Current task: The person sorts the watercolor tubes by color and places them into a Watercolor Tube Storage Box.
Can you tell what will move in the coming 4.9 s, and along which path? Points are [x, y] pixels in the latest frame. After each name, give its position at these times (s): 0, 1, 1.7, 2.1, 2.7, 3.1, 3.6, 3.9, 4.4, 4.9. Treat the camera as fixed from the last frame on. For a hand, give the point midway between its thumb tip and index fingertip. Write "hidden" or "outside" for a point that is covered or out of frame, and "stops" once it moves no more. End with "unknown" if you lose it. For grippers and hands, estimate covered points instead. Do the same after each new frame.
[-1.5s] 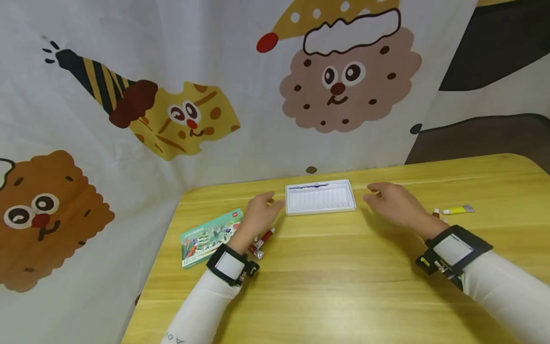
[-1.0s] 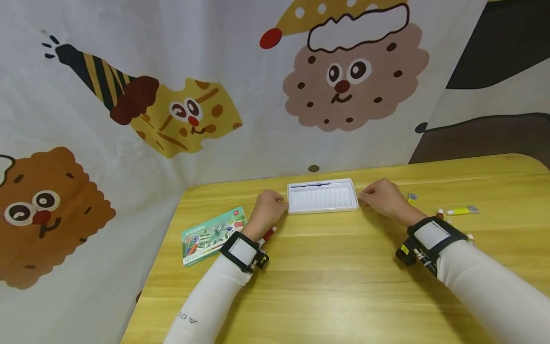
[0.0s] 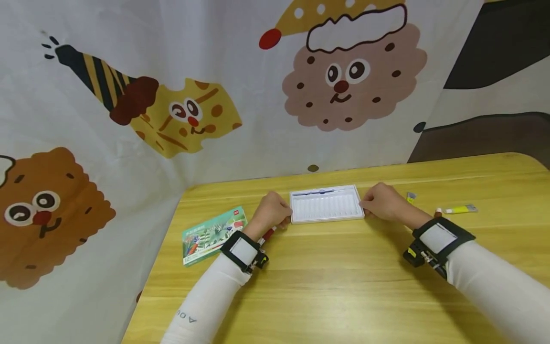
white plastic paint tube tray: [327, 204] [340, 233] [346, 246] [349, 252] stops
left hand: [293, 216] [302, 247] [306, 260] [308, 266] [305, 261] [255, 220] [263, 230] [272, 241] [272, 243] [278, 233]
right hand: [365, 207] [385, 240] [393, 257] [396, 263] [394, 258] [396, 251] [395, 255] stops

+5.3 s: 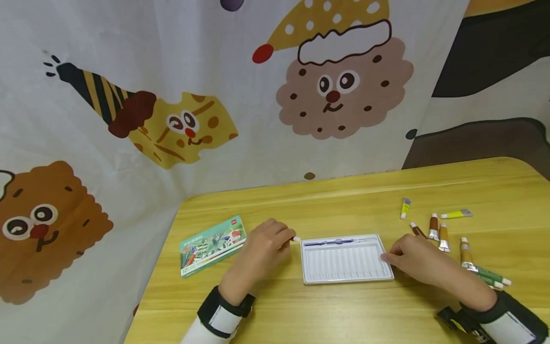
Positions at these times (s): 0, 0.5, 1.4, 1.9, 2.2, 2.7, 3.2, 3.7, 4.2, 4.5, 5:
red paint tube: [290, 241] [308, 251] [310, 260] [311, 266] stops
left hand: [295, 241] [313, 258] [313, 269] [306, 264] [307, 273] [311, 275] [312, 276] [305, 268] [261, 250] [254, 254] [256, 260]

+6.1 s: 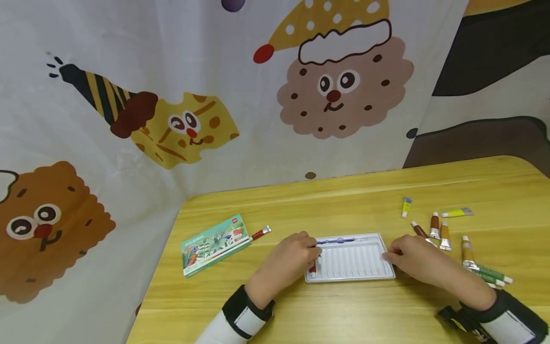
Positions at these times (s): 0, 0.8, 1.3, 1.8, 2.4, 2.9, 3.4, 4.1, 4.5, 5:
red paint tube: [316, 252] [319, 264] stops
red paint tube: [260, 233] [260, 233] [260, 233] [260, 233] [260, 233] [260, 233] [261, 234] [263, 234] [273, 242] [284, 241]
left hand: [320, 259] [320, 267] [320, 272] stops

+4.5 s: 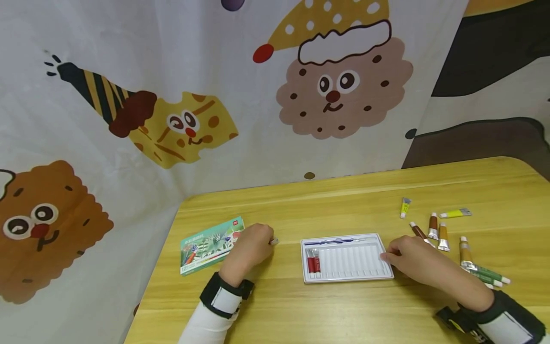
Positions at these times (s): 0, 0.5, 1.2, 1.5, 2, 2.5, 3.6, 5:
red paint tube: [272, 242] [283, 241] [310, 250] [315, 255] [321, 262] stops
left hand: [272, 246] [290, 244] [313, 252] [316, 254] [320, 257] [320, 259] [325, 273] [325, 272]

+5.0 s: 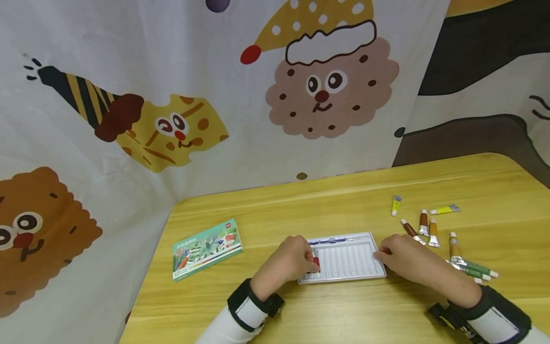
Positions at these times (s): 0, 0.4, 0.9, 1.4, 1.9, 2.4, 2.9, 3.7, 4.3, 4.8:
ochre paint tube: [455, 247] [455, 247] [455, 247] [455, 247] [455, 247] [455, 247] [457, 247] [454, 227] [407, 227] [350, 257]
left hand: [318, 272] [307, 261] [293, 260] [295, 263] [294, 263] [296, 263] [296, 264] [296, 263] [328, 249] [356, 263]
right hand: [383, 261] [382, 261] [383, 261] [393, 247] [456, 205] [462, 223] [464, 249] [460, 228] [394, 228] [360, 269]

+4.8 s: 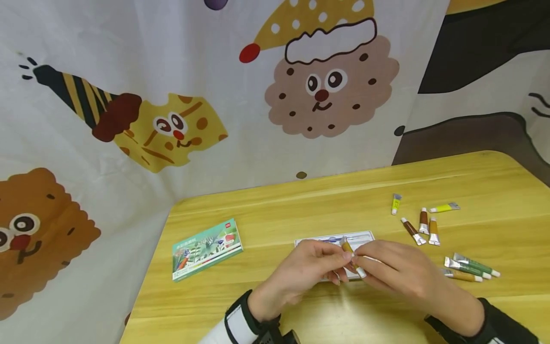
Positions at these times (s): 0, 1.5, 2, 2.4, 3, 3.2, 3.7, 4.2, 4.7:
ochre paint tube: [352, 257] [319, 265] [323, 264] stops
left hand: [356, 262] [319, 271] stops
right hand: [362, 269] [393, 263] [392, 264] unknown

